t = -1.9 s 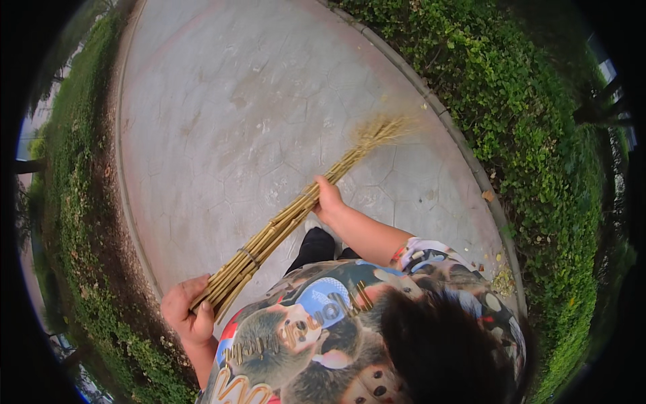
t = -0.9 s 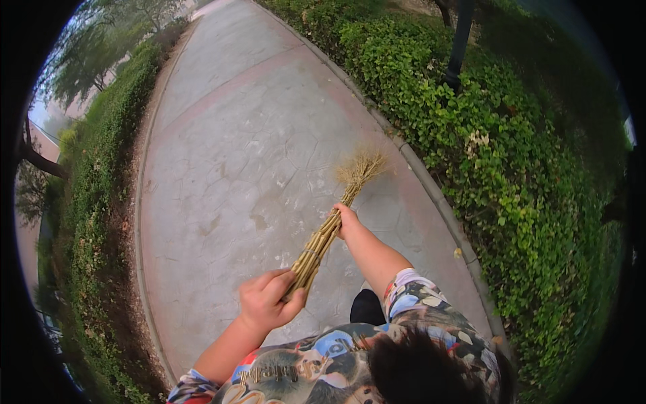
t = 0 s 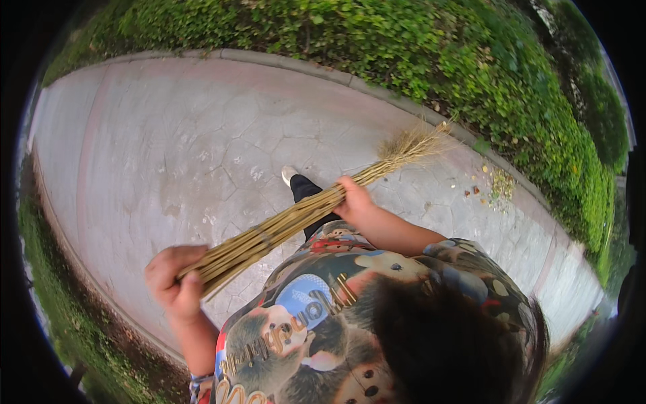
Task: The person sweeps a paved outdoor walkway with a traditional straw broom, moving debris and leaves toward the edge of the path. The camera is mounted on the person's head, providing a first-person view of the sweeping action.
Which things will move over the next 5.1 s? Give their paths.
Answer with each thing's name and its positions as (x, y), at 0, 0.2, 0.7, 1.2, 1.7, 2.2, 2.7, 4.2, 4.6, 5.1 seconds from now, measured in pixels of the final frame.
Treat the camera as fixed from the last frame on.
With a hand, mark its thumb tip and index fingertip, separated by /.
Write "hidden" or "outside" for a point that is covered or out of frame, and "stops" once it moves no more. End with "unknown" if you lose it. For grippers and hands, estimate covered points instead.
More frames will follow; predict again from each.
straw broom with bamboo handle: (323, 202) (330, 227) (476, 231) (530, 243) (503, 301) (520, 287) (503, 298) (470, 318) (456, 340) (449, 352)
left hand: (198, 271)/(198, 256) (200, 384)/(189, 352) (500, 296)/(494, 287) (546, 287)/(541, 279) outside/(495, 403) (506, 354)/(502, 350) (513, 384)/(502, 385) (493, 381)/(490, 383) stops
right hand: (337, 179)/(335, 184) (319, 200)/(317, 206) (446, 207)/(444, 212) (510, 222)/(505, 225) (478, 272)/(473, 277) (508, 259)/(504, 262) (476, 270)/(469, 272) (437, 261)/(435, 265) (419, 297)/(421, 297) (416, 315)/(419, 313)

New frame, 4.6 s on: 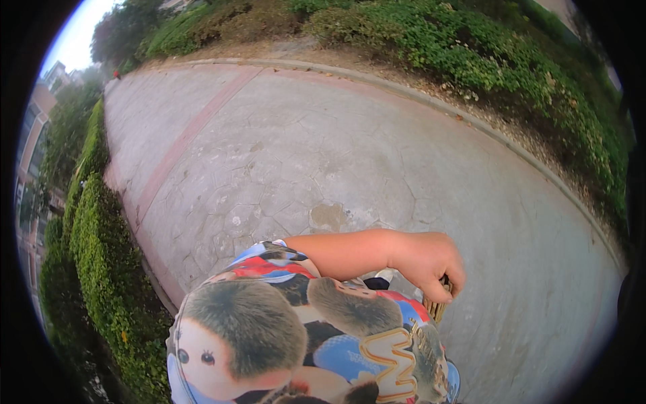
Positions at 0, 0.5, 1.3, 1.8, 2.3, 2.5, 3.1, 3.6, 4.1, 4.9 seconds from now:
straw broom with bamboo handle: (436, 311) (446, 296) (491, 287) (564, 281) (582, 303) (597, 304) hidden hidden hidden hidden
left hand: (444, 301)/(446, 296) (444, 293)/(447, 287) (505, 268)/(506, 262) (581, 221)/(577, 219) (617, 253)/(615, 252) unknown
right hand: (433, 318)/(425, 314) (431, 294)/(422, 292) (493, 289)/(487, 287) (547, 294)/(544, 293) (556, 320)/(553, 316) (571, 322)/(571, 317) (590, 328)/(590, 325) (581, 342)/(582, 336) unknown

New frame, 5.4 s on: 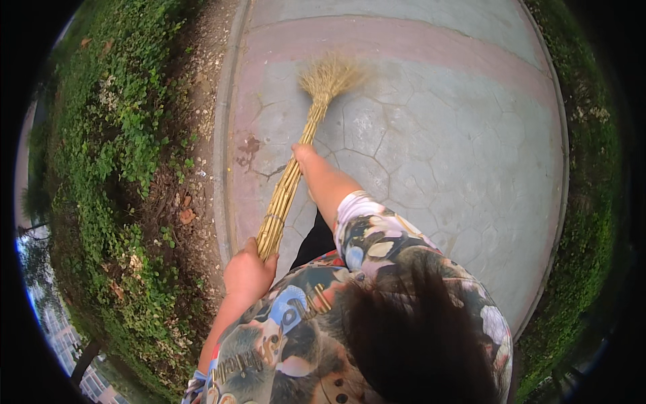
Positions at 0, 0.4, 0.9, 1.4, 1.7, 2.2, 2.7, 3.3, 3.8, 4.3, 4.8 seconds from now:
straw broom with bamboo handle: (294, 170) (348, 148) (354, 90) (316, 9) (420, 42) (413, 43) (426, 19) (467, 21) outside outside outside
left hand: (272, 262)/(254, 249) (270, 197)/(264, 176) (287, 85)/(287, 73) (267, 21)/(256, 9) (359, 19)/(358, 12) (403, 17)/(393, 10) (415, 21)/(399, 8) outside outside outside outside
right hand: (290, 149)/(292, 153) (373, 135)/(368, 140) (371, 101)/(359, 106) (316, 17)/(315, 25) (428, 61)/(421, 65) (408, 57)/(405, 68) (415, 26)/(414, 33) (470, 45)/(462, 49) outside outside outside

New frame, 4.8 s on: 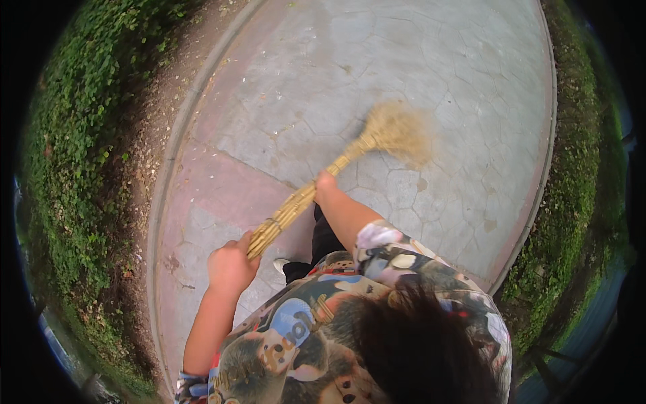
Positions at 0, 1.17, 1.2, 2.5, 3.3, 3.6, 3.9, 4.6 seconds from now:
straw broom with bamboo handle: (311, 191) (207, 251) (208, 254) (168, 268) (176, 179) (231, 209) (253, 191) (209, 117)
left hand: (264, 254)/(256, 232) (254, 336)/(236, 335) (257, 334)/(240, 335) (173, 283)/(173, 288) (164, 234)/(162, 232) (268, 250)/(274, 261) (283, 213)/(285, 220) (236, 99)/(226, 121)
right hand: (323, 170)/(321, 173) (203, 228)/(207, 231) (206, 235)/(210, 237) (176, 270)/(180, 269) (188, 161)/(193, 166) (234, 214)/(240, 214) (257, 198)/(264, 197) (210, 134)/(215, 136)

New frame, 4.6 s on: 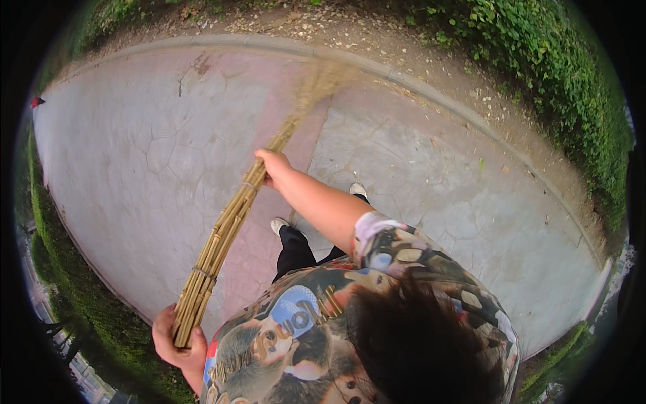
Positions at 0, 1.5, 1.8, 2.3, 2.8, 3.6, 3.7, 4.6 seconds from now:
straw broom with bamboo handle: (252, 181) (392, 335) (468, 294) (454, 284) (527, 254) (493, 349) (490, 353) (554, 297)
left hand: (201, 322)/(172, 306) outside (426, 350)/(425, 344) (467, 375)/(460, 378) (532, 291)/(537, 285) outside outside (555, 351)/(552, 351)
right hand: (260, 152)/(261, 158) (378, 297)/(376, 300) (468, 261)/(464, 263) (420, 243)/(417, 246) (517, 229)/(514, 231) (472, 329)/(467, 328) (467, 333)/(462, 333) (542, 273)/(538, 273)

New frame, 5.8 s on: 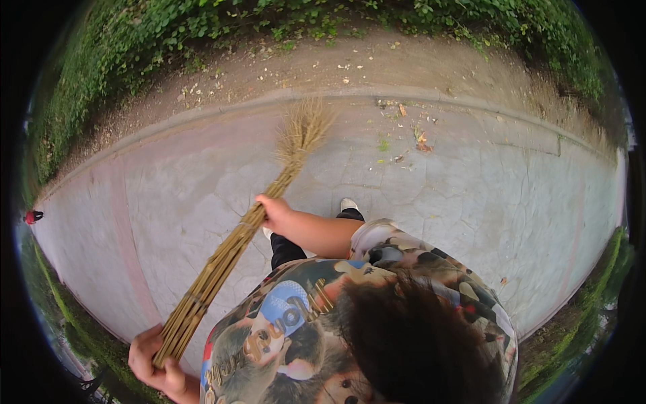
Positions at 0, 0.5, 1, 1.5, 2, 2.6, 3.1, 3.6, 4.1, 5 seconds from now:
straw broom with bamboo handle: (252, 219) (447, 174) (387, 322) (376, 363) (445, 312) (455, 245) (535, 189) (534, 256) (518, 301) (558, 215)
left hand: (166, 354)/(154, 339) (417, 214)/(422, 199) outside outside (403, 389)/(400, 387) (496, 326)/(495, 325) (550, 221)/(552, 214) (538, 357)/(529, 358) (535, 360)/(529, 362) (588, 267)/(585, 266)
right hand: (258, 197)/(258, 201) (453, 156)/(449, 158) (386, 267)/(384, 268) (357, 323)/(358, 324) (451, 257)/(444, 258) (414, 206)/(411, 210) (520, 170)/(518, 172) (511, 233)/(507, 236) (492, 282)/(490, 285) (528, 196)/(526, 200)

